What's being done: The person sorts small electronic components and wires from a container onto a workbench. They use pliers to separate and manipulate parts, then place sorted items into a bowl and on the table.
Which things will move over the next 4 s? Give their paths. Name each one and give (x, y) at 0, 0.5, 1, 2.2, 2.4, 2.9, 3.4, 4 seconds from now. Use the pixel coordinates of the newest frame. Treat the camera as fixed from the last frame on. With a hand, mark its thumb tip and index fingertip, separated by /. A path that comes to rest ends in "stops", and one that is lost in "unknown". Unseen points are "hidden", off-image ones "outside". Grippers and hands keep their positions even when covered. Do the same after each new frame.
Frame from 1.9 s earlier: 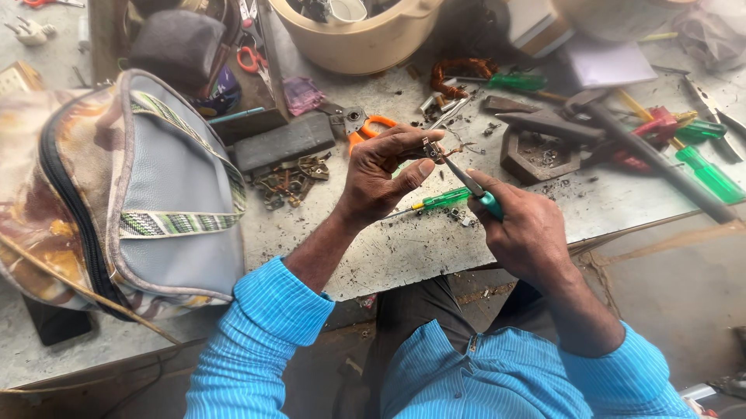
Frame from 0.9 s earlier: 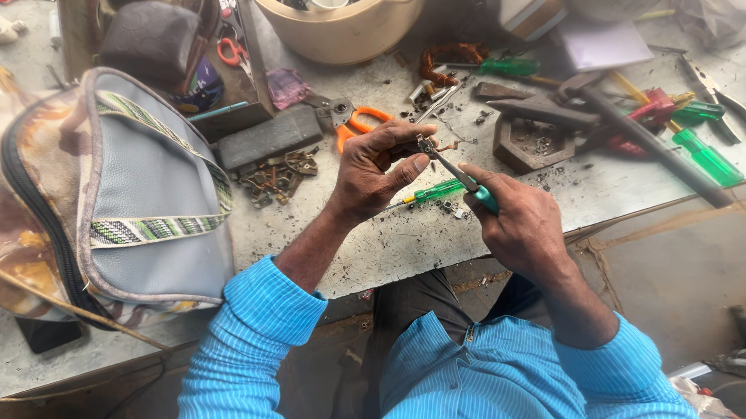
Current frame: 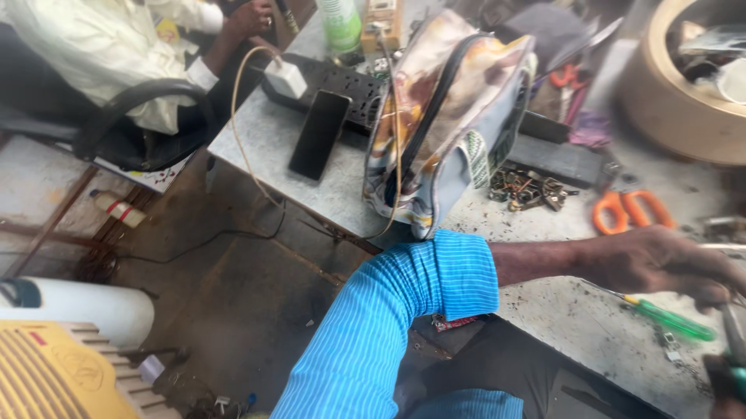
teal-handled needle-nose pliers: (737, 355) hidden hidden (737, 408) (728, 405) (730, 397) (724, 397) (732, 398)
small copper contact strip: hidden hidden hidden hidden (745, 314) (741, 325) (735, 333) (729, 326)
left hand: (713, 300)/outside (702, 315)/(733, 301) (695, 303)/(721, 291) (712, 321)/outside (719, 316)/outside (719, 326)/outside (721, 329)/outside (721, 327)/(734, 320)

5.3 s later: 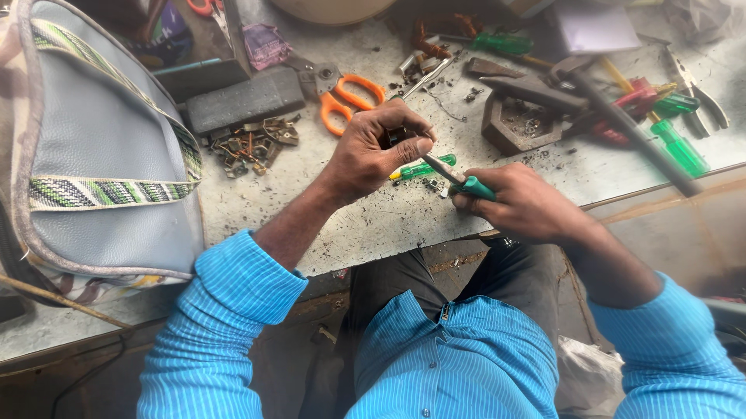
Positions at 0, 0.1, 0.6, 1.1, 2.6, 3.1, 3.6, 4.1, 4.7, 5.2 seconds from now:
teal-handled needle-nose pliers: (466, 185) (469, 187) (483, 174) (485, 182) stops
small metal switch component: (402, 136) (404, 132) (412, 110) (406, 159) hidden hidden hidden (424, 150) (432, 145) (426, 142)
left hand: (428, 148)/(428, 139) (422, 137)/(422, 134) (416, 129)/(424, 116) (430, 174)/(435, 164) (416, 172)/(411, 173) (396, 154)/(412, 143) (409, 150)/(420, 129) (420, 164)/(422, 137) (423, 154)/(423, 138) (420, 155)/(417, 140)
right hand: (455, 201)/(467, 202) (458, 201)/(462, 184) (470, 184)/(503, 152) (460, 171)/(456, 148) (458, 222)/(449, 219) (398, 320)/(396, 318) (282, 151)/(274, 139) (443, 158)/(447, 143) (446, 151)/(433, 138) (441, 151)/(434, 127)

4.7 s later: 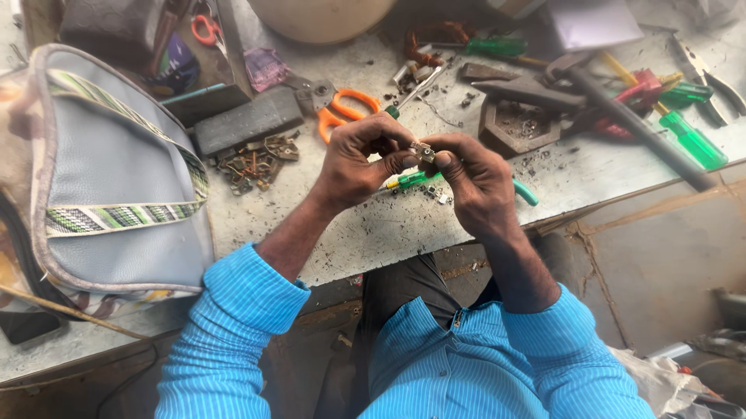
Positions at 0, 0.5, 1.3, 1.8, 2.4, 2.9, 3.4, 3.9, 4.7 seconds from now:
dark green screwdriver with silver shaft: (402, 102) (402, 102) (402, 102) (402, 102) (402, 102) (402, 102) (393, 107) (395, 109) (369, 111)
right hand: (437, 159)/(424, 146) (431, 159)/(424, 135) outside outside outside (522, 157)/(525, 145) (572, 78)/(561, 72) (563, 115)/(565, 91) (720, 72)/(732, 46)

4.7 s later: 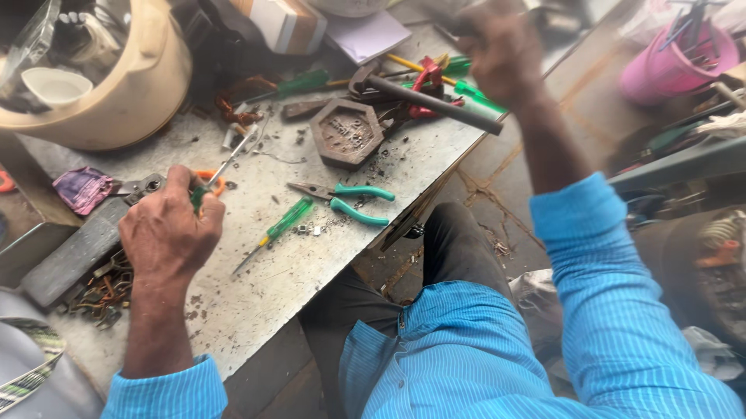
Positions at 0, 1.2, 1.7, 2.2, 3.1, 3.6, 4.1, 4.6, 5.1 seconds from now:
hammer with dark metal handle: (425, 101) (412, 95) (484, 47) (475, 38) (502, 61) stops
hexagonal brown parts tray: (347, 134) (347, 134) (347, 134) (347, 134) (341, 100) stops
red-handled pliers: (422, 93) (422, 93) (422, 93) (422, 93) (422, 93) (419, 83) (427, 71) (440, 69) (440, 69)
flat rusty metal file: (307, 109) (307, 109) (307, 109) (307, 109) (307, 109) (307, 109) (307, 109) (383, 78) hidden
left hand: (206, 196)/(194, 190) (222, 193)/(199, 186) (225, 202)/(200, 188) stops
right hand: (464, 43)/(459, 23) (429, 109)/(429, 90) (492, 67)/(498, 46) (461, 73)/(467, 50) (339, 136)/(343, 67) (406, 116)/(404, 107) (413, 87)/(420, 74) (394, 102)/(376, 90) (423, 109)/(407, 92)

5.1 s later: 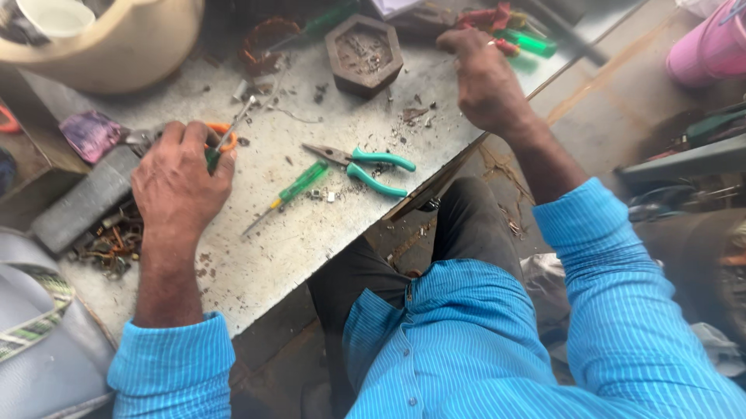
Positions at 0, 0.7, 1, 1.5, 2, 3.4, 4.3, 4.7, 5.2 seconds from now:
teal-handled needle-nose pliers: (361, 164) (361, 164) (361, 164) (361, 164) (361, 164) (361, 164) (487, 39) stops
green tester screwdriver with yellow collar: (293, 191) (293, 191) (293, 191) (293, 191) (293, 191) (293, 191) (281, 147) (217, 112) (192, 105)
dark green screwdriver with silver shaft: (219, 147) (221, 146) (219, 146) (220, 147) (218, 146) (208, 137) (199, 150) (201, 139) (203, 128)
hexagonal brown parts tray: (364, 54) (364, 54) (364, 54) (364, 54) (364, 54) (445, 63) (452, 61) stops
left hand: (232, 157)/(211, 145) (229, 154)/(210, 142) (230, 155)/(210, 143) (230, 156)/(208, 142) (227, 156)/(208, 141) (227, 146)/(205, 131) (281, 159)/(264, 150) (223, 122)/(196, 104) (195, 127)/(183, 108)
right hand: (455, 69)/(440, 48) (428, 117)/(399, 101) (471, 92)/(484, 63) (449, 149)/(483, 76) (382, 152)/(391, 70) (403, 133)/(417, 101) (482, 57)/(495, 27) (364, 98)/(359, 72) (284, 68)/(259, 48)

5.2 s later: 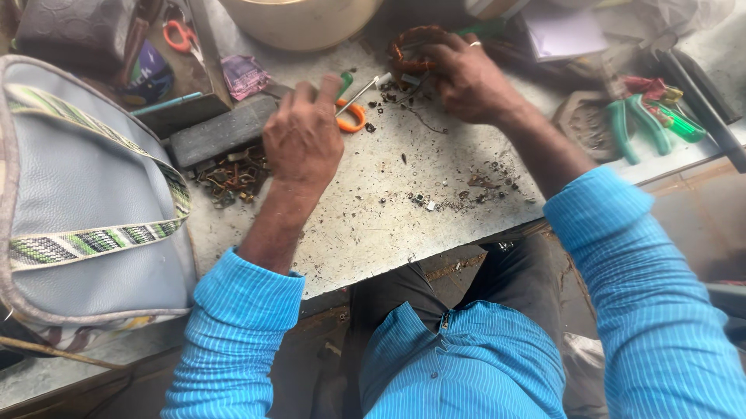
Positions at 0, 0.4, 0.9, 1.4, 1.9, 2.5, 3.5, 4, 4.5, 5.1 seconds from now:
green tester screwdriver with yellow collar: (342, 86) (345, 91) (346, 99) (322, 76) (311, 73) (346, 118) (328, 107) (328, 107) (345, 127) (358, 118)
dark green screwdriver with silver shaft: (343, 109) (342, 112) (345, 101) (319, 62) (318, 55) (351, 106) (323, 96) (323, 97) (347, 119) (353, 99)
copper wire coil: (420, 51) (404, 65) (422, 21) hidden hidden hidden hidden hidden hidden hidden
green screwdriver with dark shaft: (478, 31) (478, 31) (478, 31) (478, 31) (421, 59) (454, 17) (465, 31) stops
orange-handled snips: (335, 115) (335, 115) (335, 115) (335, 115) (325, 117) (334, 121) (324, 131) (324, 131) (326, 130) (325, 107)
bunch of small metal scraps: (399, 90) (399, 90) (399, 90) (399, 90) (399, 90) (399, 90) (399, 90) (409, 111) (419, 132) (438, 166)
left hand: (334, 106)/(332, 86) (356, 130)/(335, 83) (349, 126)/(336, 92) (319, 86)/(311, 74) (335, 103)/(301, 86) (347, 134)/(332, 123) (326, 119)/(307, 114) (325, 119)/(306, 114) (348, 150)/(335, 131) (351, 104)/(339, 104)
right hand: (432, 79)/(414, 54) (423, 101)/(397, 77) (441, 20)/(435, 20) outside (427, 57)/(403, 56) (461, 27)/(457, 36) (404, 65)/(382, 65) (361, 138)/(362, 126) (410, 92)/(400, 88) (452, 135)/(435, 127)

